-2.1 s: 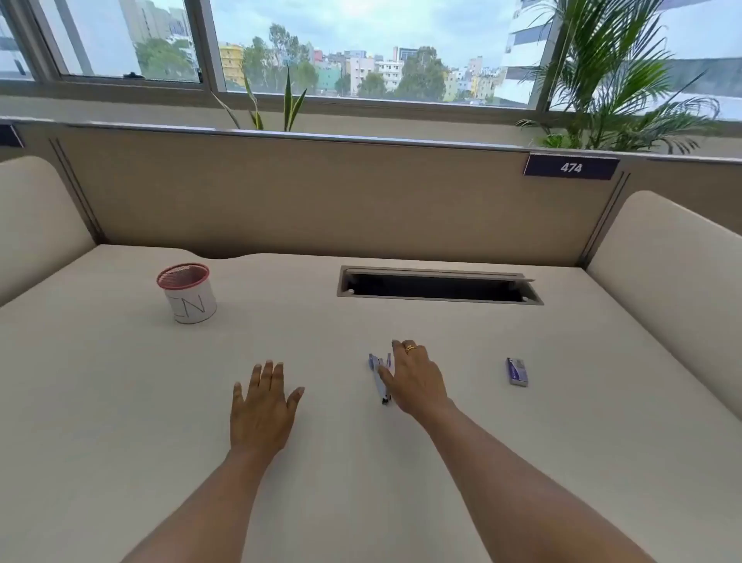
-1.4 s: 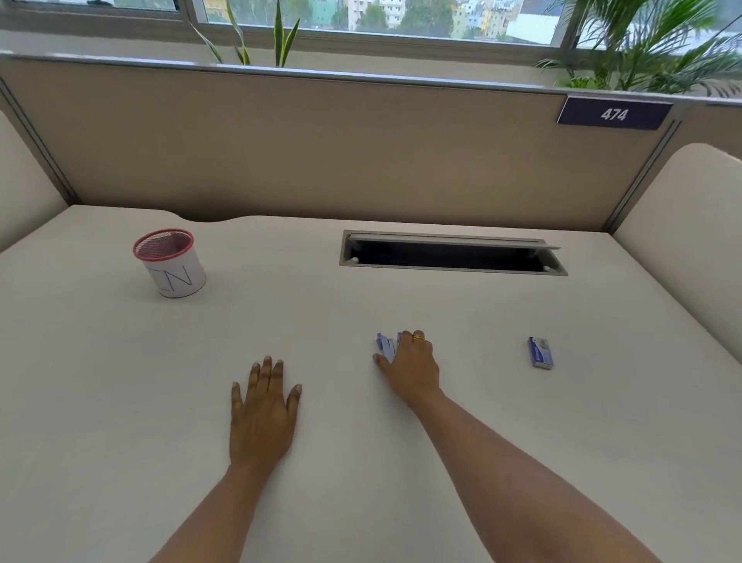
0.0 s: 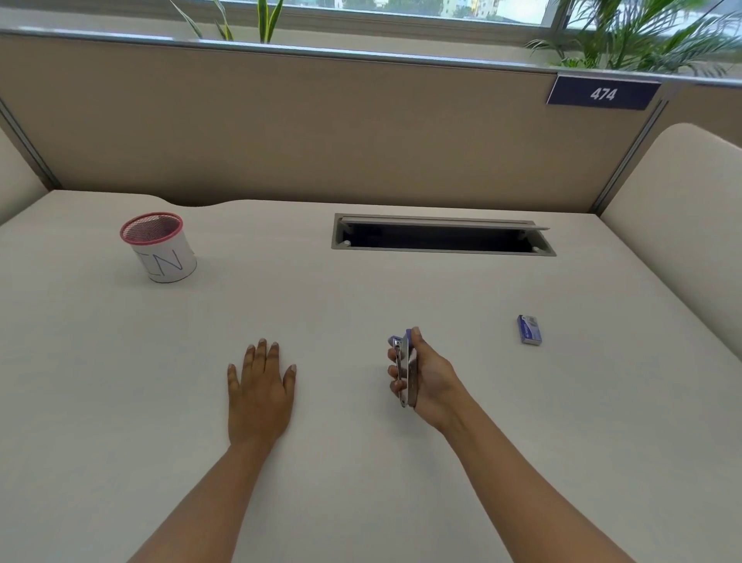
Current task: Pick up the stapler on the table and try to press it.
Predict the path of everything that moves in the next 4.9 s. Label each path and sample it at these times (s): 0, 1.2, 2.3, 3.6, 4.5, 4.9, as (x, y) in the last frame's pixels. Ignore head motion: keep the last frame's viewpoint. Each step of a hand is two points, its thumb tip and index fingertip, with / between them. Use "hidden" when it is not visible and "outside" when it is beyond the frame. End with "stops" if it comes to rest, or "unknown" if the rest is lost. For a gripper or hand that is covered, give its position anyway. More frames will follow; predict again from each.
blue and silver stapler: (406, 367) (410, 368) (409, 372) (402, 385) (412, 374) (412, 375)
left hand: (291, 370)/(271, 364) (291, 371)/(272, 363) (288, 369)/(270, 347) (290, 369)/(272, 363) stops

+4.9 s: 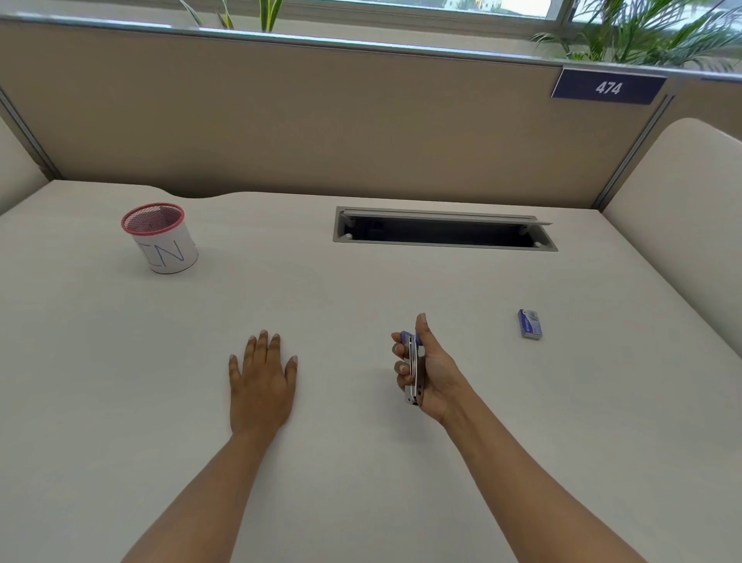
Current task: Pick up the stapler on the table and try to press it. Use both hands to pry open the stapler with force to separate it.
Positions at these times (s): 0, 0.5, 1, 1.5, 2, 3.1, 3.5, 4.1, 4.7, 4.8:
blue and silver stapler: (413, 367) (414, 367) (414, 367) (416, 368) (416, 368) (414, 369) (414, 367) (415, 369) (388, 369) (382, 368)
left hand: (292, 359)/(273, 349) (293, 362)/(273, 355) (292, 363)/(273, 354) (292, 359)/(273, 351) (293, 359)/(273, 349) (293, 360)/(273, 351) (293, 359)/(274, 349) (293, 359)/(273, 346) (347, 349)/(350, 350) (362, 343)/(374, 350)
right hand: (417, 313)/(393, 339) (418, 312)/(397, 338) (416, 312)/(396, 339) (417, 313)/(399, 339) (416, 314)/(400, 340) (414, 315)/(398, 341) (416, 311)/(397, 338) (414, 315)/(396, 342) (386, 351)/(373, 349) (376, 349)/(370, 339)

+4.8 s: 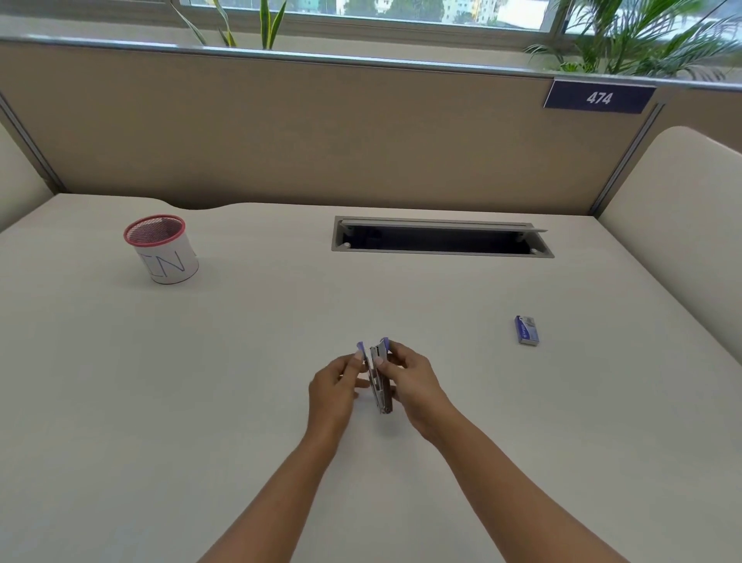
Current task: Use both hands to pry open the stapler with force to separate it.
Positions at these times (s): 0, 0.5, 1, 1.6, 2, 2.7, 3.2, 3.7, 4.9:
blue and silver stapler: (379, 375) (364, 386) (368, 356) (369, 351) (370, 346) (370, 336) (373, 345) (378, 354) (370, 346)
left hand: (359, 351)/(371, 357) (350, 349)/(375, 358) (353, 340)/(385, 353) (350, 337)/(382, 344) (352, 318)/(388, 334) (350, 317)/(381, 333) (350, 323)/(374, 320) (359, 329)/(362, 336) (349, 318)/(381, 328)
right hand: (373, 356)/(368, 346) (354, 353)/(360, 366) (358, 340)/(366, 352) (357, 339)/(365, 353) (358, 319)/(368, 342) (356, 314)/(363, 336) (382, 318)/(368, 336) (365, 320)/(357, 334) (355, 324)/(348, 334)

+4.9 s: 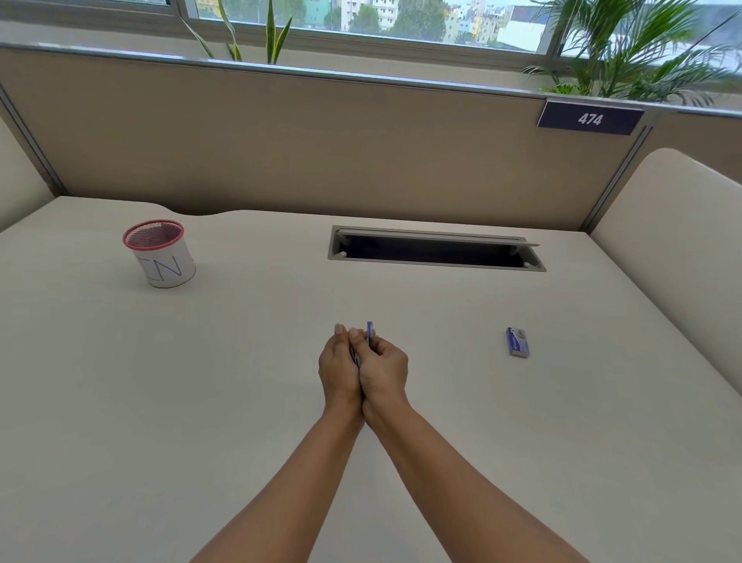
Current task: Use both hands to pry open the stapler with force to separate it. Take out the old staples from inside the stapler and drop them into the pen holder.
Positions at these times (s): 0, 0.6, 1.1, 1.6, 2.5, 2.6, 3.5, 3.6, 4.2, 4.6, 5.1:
blue and silver stapler: (362, 354) (364, 362) (355, 365) (375, 347) (360, 376) (358, 377) (353, 375) (353, 376) (351, 379) stops
left hand: (341, 326)/(373, 336) (335, 325)/(366, 332) (307, 319)/(333, 319) (329, 342)/(351, 337) (359, 354)/(377, 364) (359, 354)/(374, 364) (357, 350)/(368, 361) (357, 350)/(366, 360) (355, 352)/(366, 362) (354, 355)/(364, 366) (354, 347)/(368, 359)
right hand: (348, 332)/(341, 342) (357, 328)/(347, 337) (359, 352)/(361, 354) (383, 343)/(388, 340) (368, 343)/(363, 331) (368, 342)/(375, 316) (363, 351)/(360, 330) (363, 351)/(360, 331) (359, 357)/(359, 336) (356, 363)/(360, 357) (356, 360)/(357, 357)

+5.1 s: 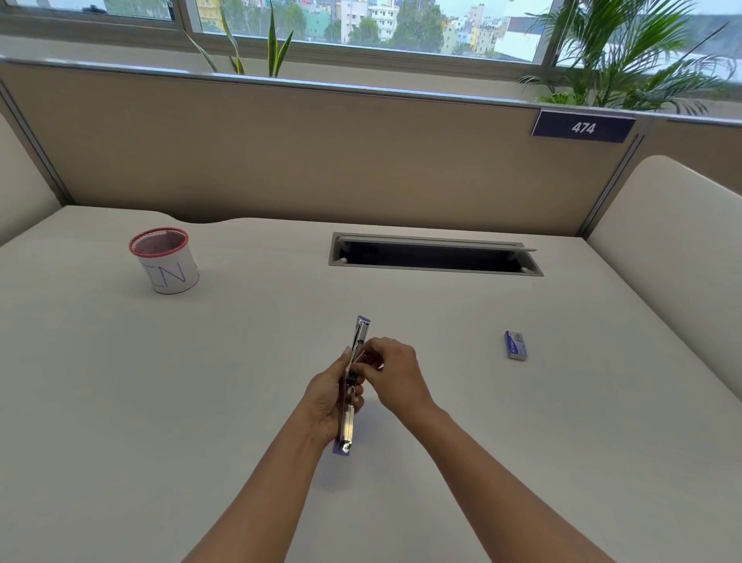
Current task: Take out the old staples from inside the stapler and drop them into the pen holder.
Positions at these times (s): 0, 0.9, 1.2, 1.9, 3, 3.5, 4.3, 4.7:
left hand: (355, 350)/(368, 362) (358, 352)/(367, 369) (358, 353)/(367, 370) (368, 357)/(377, 376) (366, 353)/(380, 370) (358, 352)/(370, 370) (353, 347)/(372, 361) (355, 343)/(375, 351)
right hand: (357, 363)/(357, 360) (362, 364)/(355, 367) (362, 365)/(356, 368) (370, 370)/(366, 371) (373, 367)/(368, 376) (361, 369)/(355, 378) (366, 348)/(367, 323) (366, 347)/(369, 321)

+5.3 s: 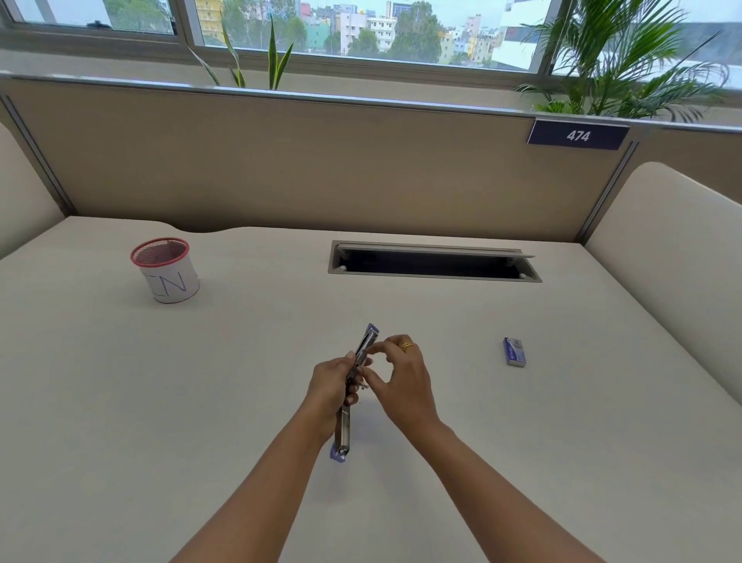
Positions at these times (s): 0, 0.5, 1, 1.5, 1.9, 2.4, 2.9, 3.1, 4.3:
blue and silver stapler: (349, 391) (349, 394) (341, 389) (341, 400) (342, 397) (337, 395) (338, 398) (335, 404) (339, 406)
left hand: (351, 352)/(374, 363) (357, 356)/(374, 371) (343, 362)/(349, 374) (355, 365)/(357, 364) (351, 356)/(354, 359) (341, 358)/(358, 369) (342, 360)/(363, 372) (343, 365)/(358, 381) (350, 366)/(363, 382)
right hand: (360, 363)/(365, 349) (357, 368)/(367, 365) (366, 398)/(380, 402) (387, 372)/(373, 378) (398, 346)/(370, 355) (346, 383)/(348, 365) (348, 376)/(360, 353) (341, 399)/(343, 380) (341, 389)/(370, 362)

